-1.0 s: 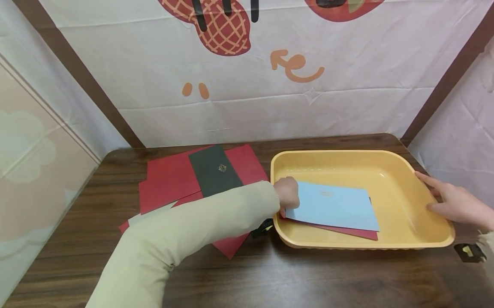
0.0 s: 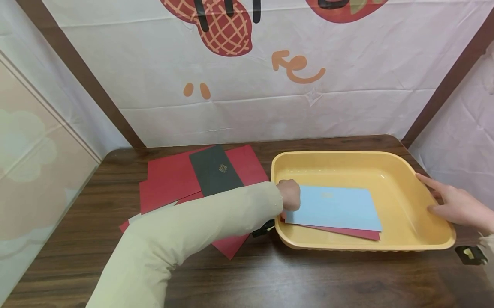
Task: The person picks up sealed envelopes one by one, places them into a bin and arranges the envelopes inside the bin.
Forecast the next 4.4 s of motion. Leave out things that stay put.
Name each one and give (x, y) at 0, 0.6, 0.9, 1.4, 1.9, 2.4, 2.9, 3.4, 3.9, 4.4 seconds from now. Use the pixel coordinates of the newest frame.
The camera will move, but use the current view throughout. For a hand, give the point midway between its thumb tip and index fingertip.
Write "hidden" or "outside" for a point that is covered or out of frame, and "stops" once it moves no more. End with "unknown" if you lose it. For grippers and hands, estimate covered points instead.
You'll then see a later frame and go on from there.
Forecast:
black envelope with gold emblem: (217, 174) (217, 174) (217, 174) (217, 174) (217, 174) (218, 175) (218, 179) (214, 184) (214, 191) (216, 191)
left hand: (284, 202) (284, 189) (263, 190) (229, 198) (211, 193) (207, 188) (210, 192) (219, 194) (226, 198) (217, 194)

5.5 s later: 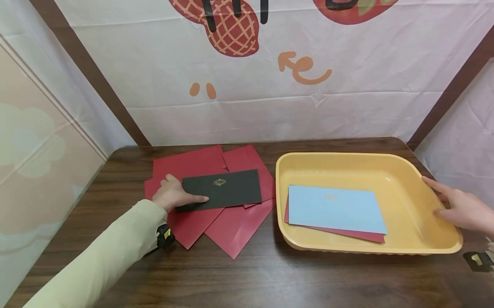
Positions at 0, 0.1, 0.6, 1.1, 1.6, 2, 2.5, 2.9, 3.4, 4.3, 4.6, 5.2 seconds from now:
black envelope with gold emblem: (219, 190) (219, 190) (220, 191) (222, 191) (221, 191) (222, 188) (223, 177) (235, 176) (265, 182) (319, 195) (327, 199) (333, 207)
left hand: (180, 191) (181, 192) (182, 193) (178, 191) (177, 191) (173, 186) (175, 177) (186, 175) (215, 176) (268, 183) (279, 186) (280, 184)

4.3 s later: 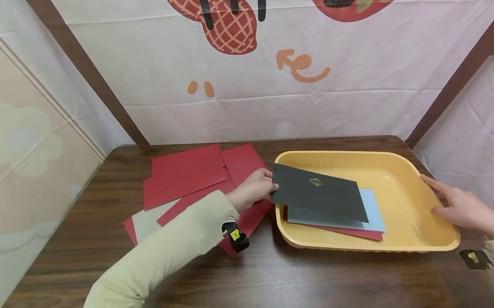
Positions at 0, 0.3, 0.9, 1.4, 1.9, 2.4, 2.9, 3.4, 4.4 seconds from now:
black envelope with gold emblem: (318, 193) (325, 198) (332, 205) (332, 207) (333, 204) stops
left hand: (267, 182) (277, 185) (279, 183) (282, 205) (285, 204) (290, 194) (284, 190) (249, 188) (243, 192)

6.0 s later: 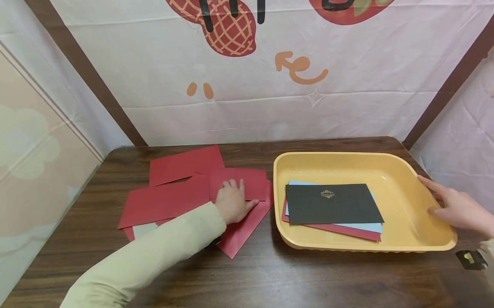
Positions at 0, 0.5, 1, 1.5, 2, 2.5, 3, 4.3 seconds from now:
red envelope: (231, 185) (230, 185) (231, 183) (232, 183) (232, 183) (235, 181) (228, 164) (235, 160)
red envelope: (166, 202) (165, 202) (154, 199) (154, 199) (150, 198) (144, 202) (172, 224) (150, 210)
left hand: (239, 191) (238, 190) (207, 177) (195, 178) (196, 177) (194, 172) (186, 154) (193, 153)

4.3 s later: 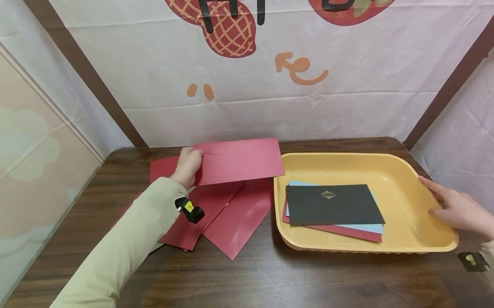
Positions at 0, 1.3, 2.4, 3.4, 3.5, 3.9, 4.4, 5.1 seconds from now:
red envelope: (235, 161) (296, 175) (328, 194) (333, 202) (333, 202) stops
left hand: (193, 154) (243, 159) (283, 174) (293, 195) (293, 197) (291, 198) (290, 191) (259, 187)

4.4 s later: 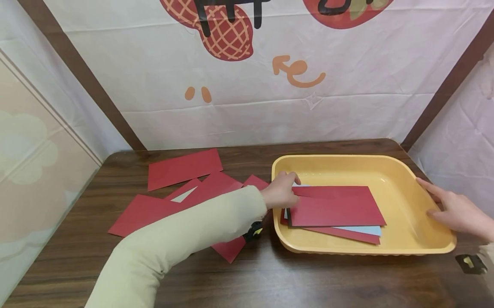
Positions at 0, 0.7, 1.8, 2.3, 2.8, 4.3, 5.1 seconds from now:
red envelope: (147, 214) (147, 214) (159, 222) (153, 224) (181, 215) (201, 190) (210, 191)
red envelope: (204, 192) (204, 192) (204, 192) (204, 192) (213, 196) (237, 194) (246, 190)
left hand: (288, 193) (256, 190) (197, 210) (182, 215) (203, 210) (226, 203) (212, 193)

